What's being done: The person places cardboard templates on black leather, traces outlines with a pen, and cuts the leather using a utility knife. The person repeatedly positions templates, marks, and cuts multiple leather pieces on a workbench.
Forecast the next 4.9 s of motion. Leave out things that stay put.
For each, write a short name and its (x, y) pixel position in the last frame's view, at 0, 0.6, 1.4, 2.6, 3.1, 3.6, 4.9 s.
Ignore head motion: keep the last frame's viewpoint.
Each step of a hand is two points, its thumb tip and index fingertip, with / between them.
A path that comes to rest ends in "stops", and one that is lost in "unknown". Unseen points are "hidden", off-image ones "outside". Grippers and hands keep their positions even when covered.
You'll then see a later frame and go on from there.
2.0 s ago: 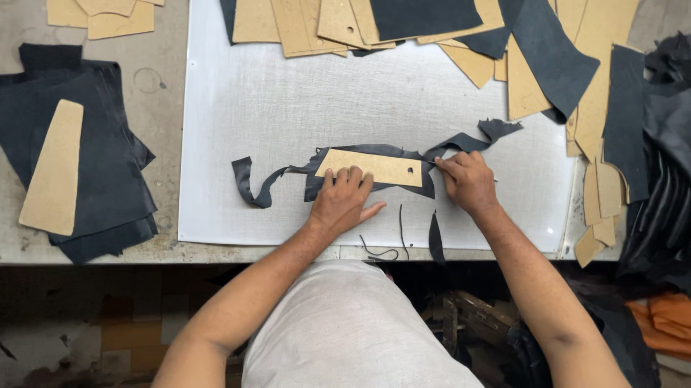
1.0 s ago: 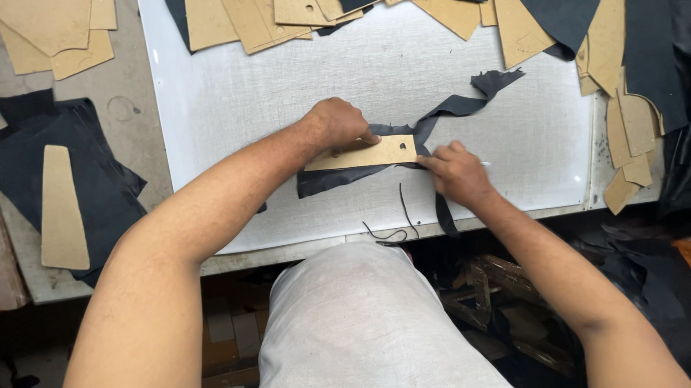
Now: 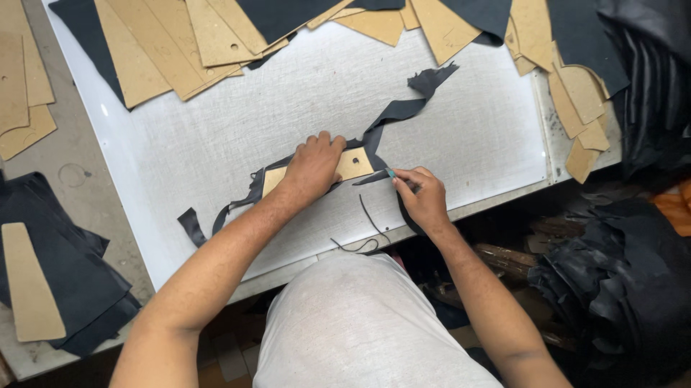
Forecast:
small tapered cardboard template with hole: (337, 168) (362, 179) (497, 126) (588, 107) stops
teal utility knife: (393, 175) (465, 221) (568, 161) (555, 103) stops
ragged black leather scrap with long tails: (354, 145) (354, 145) (332, 146) hidden hidden hidden hidden
tapered black leather strip: hidden hidden (513, 122) (561, 58) stops
large irregular black leather hide: (626, 264) (626, 264) (626, 264) (626, 264) (626, 264) (681, 282) (359, 135)
left hand: (335, 176)/(339, 149) (352, 192)/(352, 179) (442, 152)/(453, 118) (388, 217)/(385, 191) (343, 209)/(326, 186) (335, 215)/(325, 195) (312, 162)/(315, 161)
right hand: (396, 181)/(393, 173) (446, 189)/(434, 184) (542, 140)/(535, 125) (399, 202)/(406, 167) (562, 301)/(564, 297) outside (421, 195)/(407, 201)

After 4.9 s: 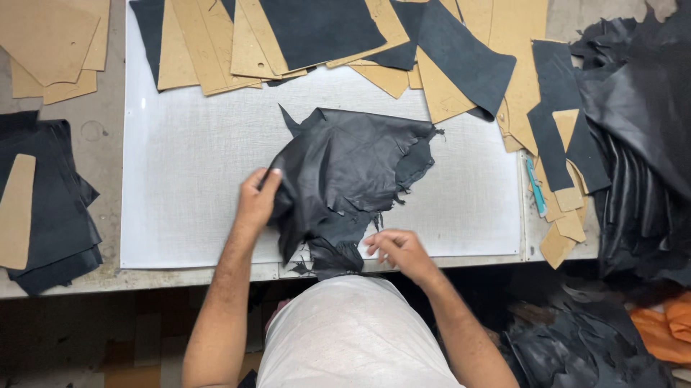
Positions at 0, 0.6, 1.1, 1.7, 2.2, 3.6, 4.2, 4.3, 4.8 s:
large irregular black leather hide: (348, 172) (496, 179) (317, 61) (346, 138) (340, 139) (340, 137) (339, 136) (338, 139) (341, 178)
left hand: (284, 178)/(289, 180) (315, 198)/(318, 183) (160, 122)/(164, 113) (252, 260)/(246, 239) (230, 216)/(219, 222) (221, 218)/(215, 227) (215, 253)/(215, 259) (223, 268)/(217, 275) (246, 162)/(224, 149)
right hand: (378, 237)/(365, 240) (632, 187)/(611, 149) (523, 111)/(513, 84) (462, 204)/(477, 192) (470, 208)/(493, 195) (471, 213)/(512, 202) (471, 213)/(513, 205) (464, 219)/(505, 210) (458, 215)/(470, 202)

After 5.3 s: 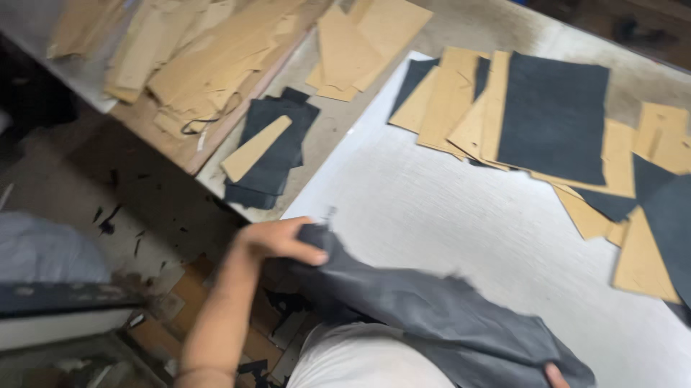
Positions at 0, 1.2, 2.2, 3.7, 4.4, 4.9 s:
large irregular black leather hide: (432, 313) (436, 250) (450, 263) (440, 250) stops
flared dark leather panel: (672, 221) (672, 221) (672, 221) (672, 221) outside (688, 242)
angular cardboard template: (642, 261) (642, 261) (642, 261) (642, 261) (640, 282) (634, 264)
left hand: (315, 261)/(323, 255) (352, 242)/(338, 212) (439, 275)/(444, 235) (572, 331)/(603, 305) (650, 302)/(655, 261) (651, 286)/(643, 240)
right hand: (536, 368)/(535, 352) (564, 342)/(585, 339) (575, 357)/(587, 356) outside outside outside

